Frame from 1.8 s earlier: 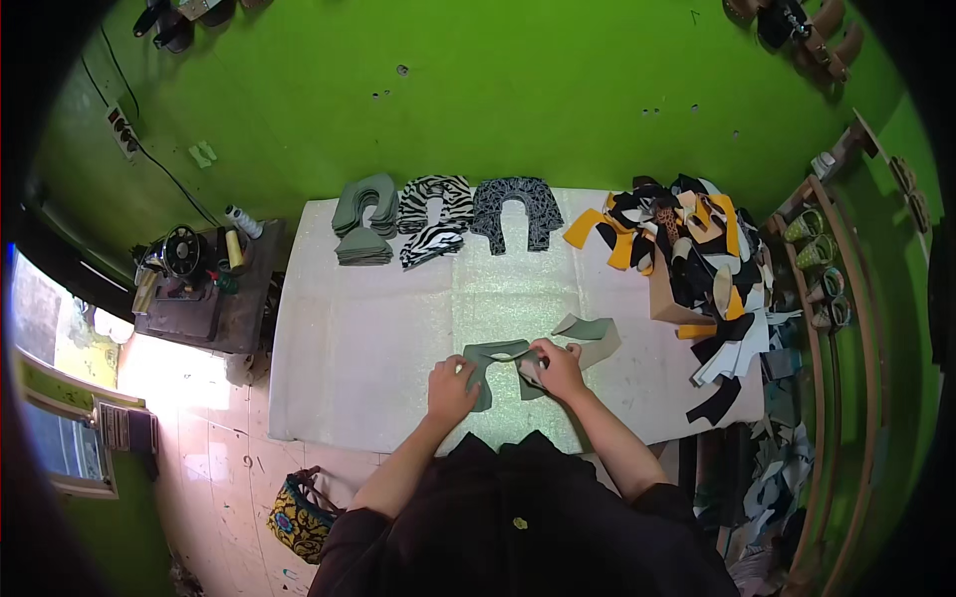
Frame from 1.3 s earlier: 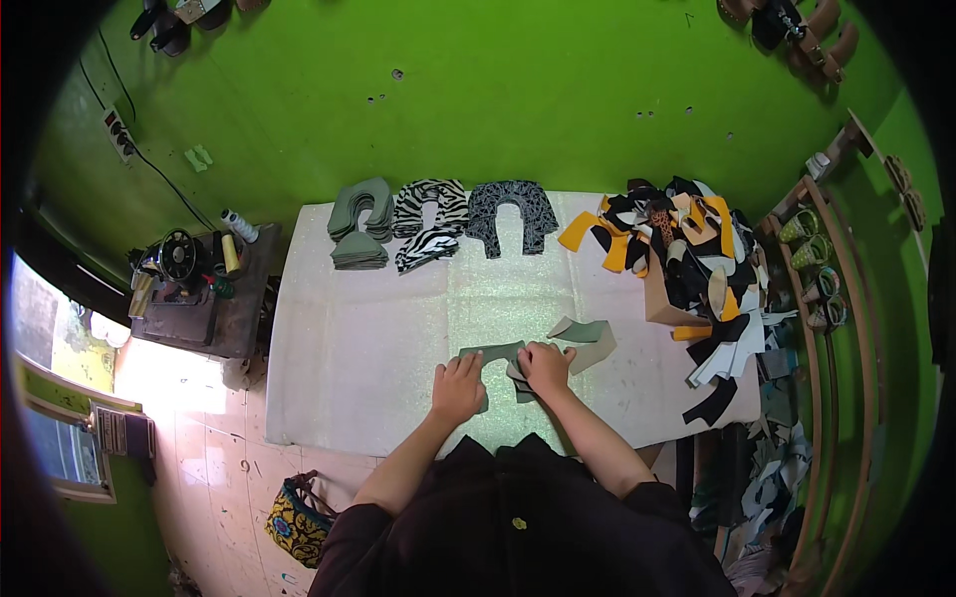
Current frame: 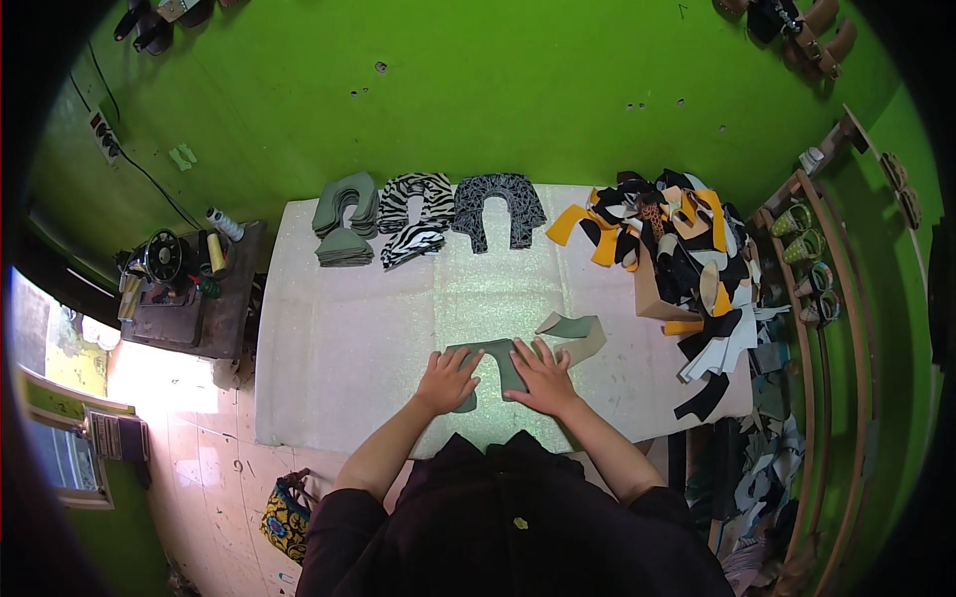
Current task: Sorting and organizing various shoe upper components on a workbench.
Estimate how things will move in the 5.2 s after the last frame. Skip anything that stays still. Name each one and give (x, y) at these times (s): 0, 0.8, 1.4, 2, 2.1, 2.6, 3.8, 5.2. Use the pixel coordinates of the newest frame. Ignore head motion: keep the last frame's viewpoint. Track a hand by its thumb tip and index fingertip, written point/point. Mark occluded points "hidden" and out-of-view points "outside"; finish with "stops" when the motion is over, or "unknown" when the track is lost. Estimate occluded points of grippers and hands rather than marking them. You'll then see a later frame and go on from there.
stack of green U-shaped shoe uppers: (487, 351) (463, 388) (463, 388) (463, 388) (463, 388) (463, 388) (480, 354) (480, 356)
green U-shaped shoe upper: (578, 330) (575, 330) (501, 351) (492, 325) (500, 334) (489, 353) (482, 348) (481, 349)
left hand: (475, 382)/(481, 353) (494, 343)/(491, 321) (501, 353)/(498, 349) (483, 320)/(479, 319) (484, 333)/(476, 329) (467, 358)/(456, 359) (457, 402)/(457, 382) (462, 376)/(446, 362)
right hand: (510, 396)/(515, 353) (594, 330)/(593, 320) (518, 352)/(509, 339) (523, 320)/(522, 324) (525, 329)/(524, 333) (517, 354)/(520, 360) (526, 392)/(517, 360) (512, 364)/(516, 354)

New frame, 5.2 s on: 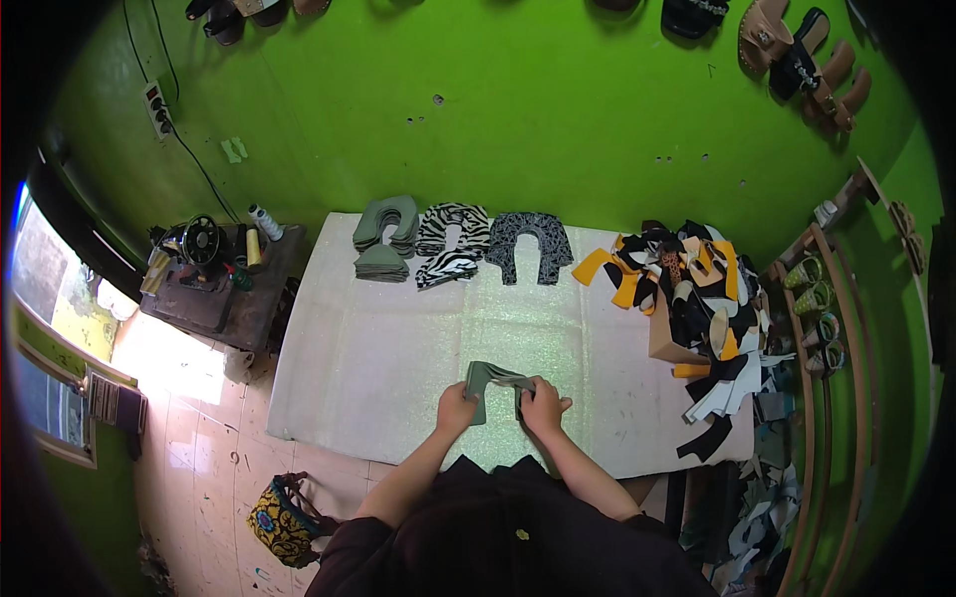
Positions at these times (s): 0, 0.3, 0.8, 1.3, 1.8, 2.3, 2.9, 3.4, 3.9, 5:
stack of green U-shaped shoe uppers: (499, 378) (480, 361) (411, 309) (384, 212) (390, 207) (396, 206) (402, 211) (388, 205) (388, 205) hidden
green U-shaped shoe upper: (499, 373) (482, 358) (423, 312) (394, 216) (398, 210) (402, 208) (405, 211) (386, 202) stops
left hand: (478, 397)/(464, 382) (454, 380)/(440, 359) (387, 336)/(394, 321) (374, 234)/(373, 218) (380, 227)/(376, 211) (380, 226)/(387, 205) (407, 240)/(398, 210) (365, 200)/(366, 186) (323, 293)/(332, 285) (573, 348)/(561, 322)
right hand: (527, 391)/(531, 382) (513, 380)/(530, 358) (462, 319)/(472, 310) (406, 247)/(413, 227) (409, 244)/(419, 216) (408, 250)/(417, 223) (403, 251)/(415, 223) (394, 235)/(410, 200) (445, 323)/(452, 308) (695, 346)/(717, 320)

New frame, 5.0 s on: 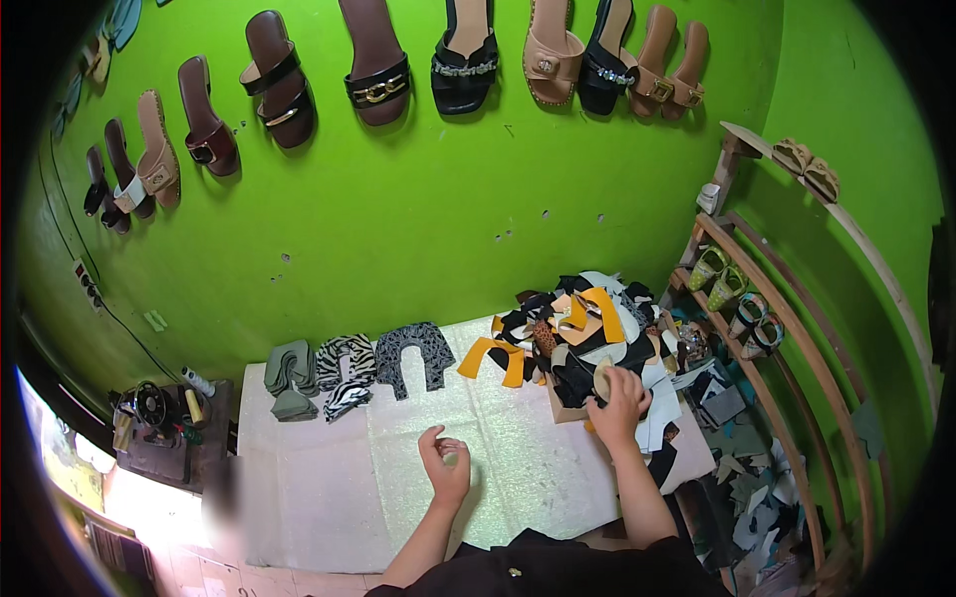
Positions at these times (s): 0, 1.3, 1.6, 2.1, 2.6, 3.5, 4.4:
small green half-round toe piece: hidden (553, 371) (553, 371) (553, 371) (555, 370) (430, 459) (294, 410)
black U-shaped shoe upper: hidden (529, 410) (497, 441) (506, 472) (492, 464) (487, 471) (487, 471)
left hand: (461, 447)/(440, 428) (523, 411)/(534, 395) (500, 454)/(495, 417) (494, 491)/(460, 461) (471, 472)/(459, 452) (436, 463)/(439, 460) (293, 420)/(282, 408)
right hand: (592, 403)/(607, 370) (624, 386)/(614, 361) (554, 447)/(546, 403) (502, 478)/(499, 470) (525, 410)/(526, 387) (450, 463)/(454, 450) (317, 444)/(308, 432)

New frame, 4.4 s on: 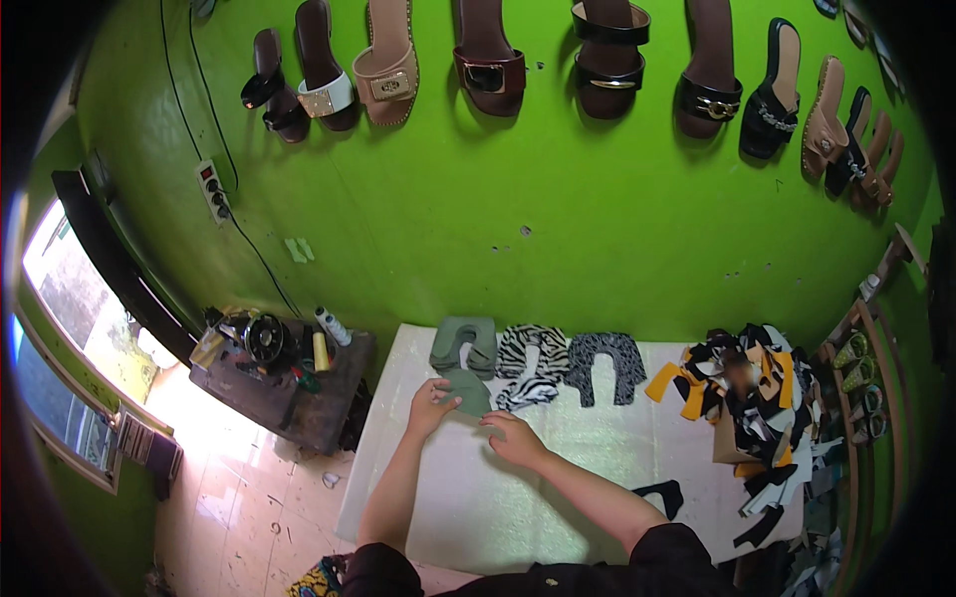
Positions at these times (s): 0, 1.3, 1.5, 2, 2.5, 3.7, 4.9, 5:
black U-shaped shoe upper: (660, 493) (651, 496) (650, 492) (651, 519) (654, 522) (618, 492) (661, 505) (661, 505)
left hand: (461, 402)/(448, 385) (556, 489)/(537, 476) (597, 506)/(586, 486) (640, 523)/(631, 509) (643, 520)/(636, 509) (611, 511)/(602, 489) (655, 487)/(655, 476) (657, 488)/(654, 475)
right hand: (491, 437)/(483, 421) (633, 501)/(648, 480) (653, 507)/(676, 486) (657, 511)/(658, 504) (657, 514)/(654, 508) (619, 514)/(629, 489) (726, 405)/(735, 396) (735, 411)/(741, 405)

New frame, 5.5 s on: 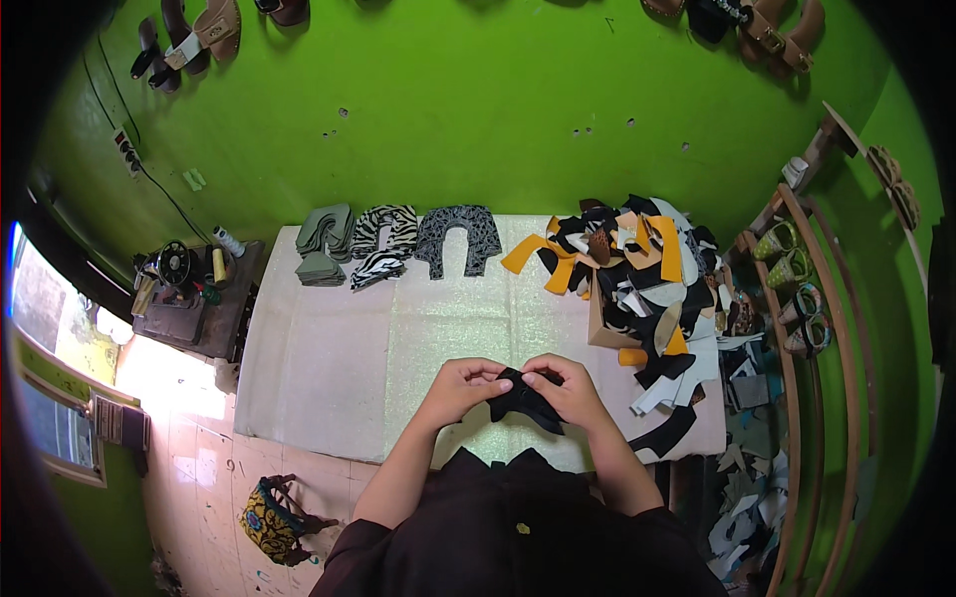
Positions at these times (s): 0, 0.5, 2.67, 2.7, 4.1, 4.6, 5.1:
black U-shaped shoe upper: (487, 377) (487, 377) hidden hidden (468, 375) (469, 369) (478, 360)
black U-shaped shoe upper: (520, 396) (514, 383) (471, 368) (471, 367) (468, 364) (470, 359) (479, 352)
left hand: (508, 385)/(510, 372) (490, 390)/(482, 385) (448, 376)/(440, 378) (449, 376)/(440, 379) (449, 380)/(444, 372) (453, 373)/(446, 359) (463, 389)/(447, 364)
right hand: (527, 379)/(521, 374) (552, 370)/(551, 369) (500, 375)/(505, 371) (501, 375)/(505, 371) (485, 393)/(492, 366) (487, 389)/(499, 364) (499, 380)/(514, 356)

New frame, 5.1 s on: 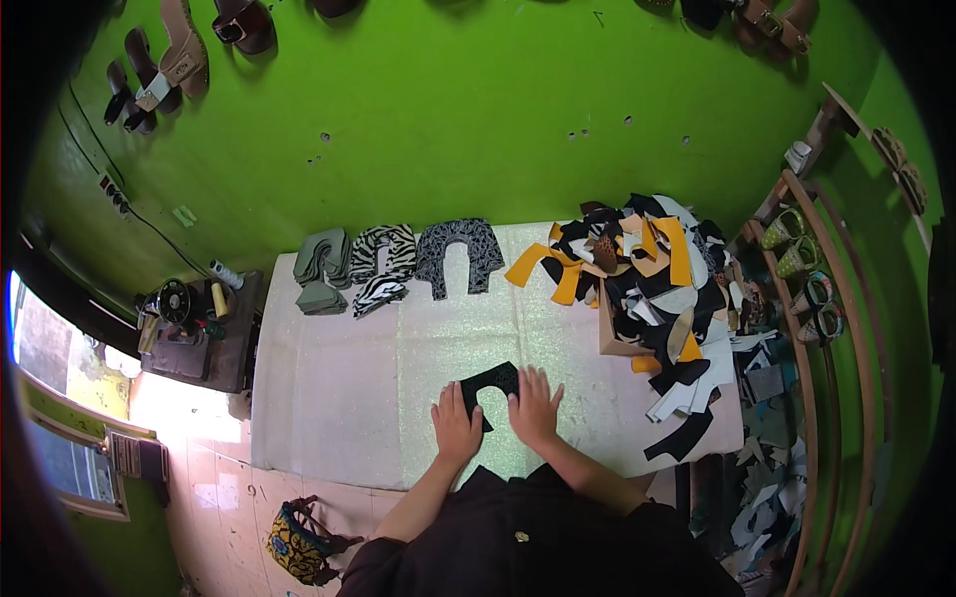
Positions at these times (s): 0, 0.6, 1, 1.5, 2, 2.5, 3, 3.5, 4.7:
black U-shaped shoe upper: hidden hidden hidden (658, 288) (666, 290) (561, 382) (545, 394) (547, 407) (497, 367)
left hand: (476, 408)/(457, 384) (498, 418)/(462, 388) (495, 418)/(461, 387) (511, 402)/(512, 394) (518, 392)/(521, 385) (557, 390)/(550, 356) (513, 412)/(510, 396) (528, 424)/(545, 419) (475, 381)/(474, 383)
right hand: (511, 396)/(524, 370) (500, 404)/(500, 374) (501, 399)/(505, 369) (657, 286)/(665, 279) (673, 280)/(676, 281) (575, 400)/(579, 362) (595, 391)/(593, 381) (586, 409)/(581, 402) (521, 356)/(528, 363)

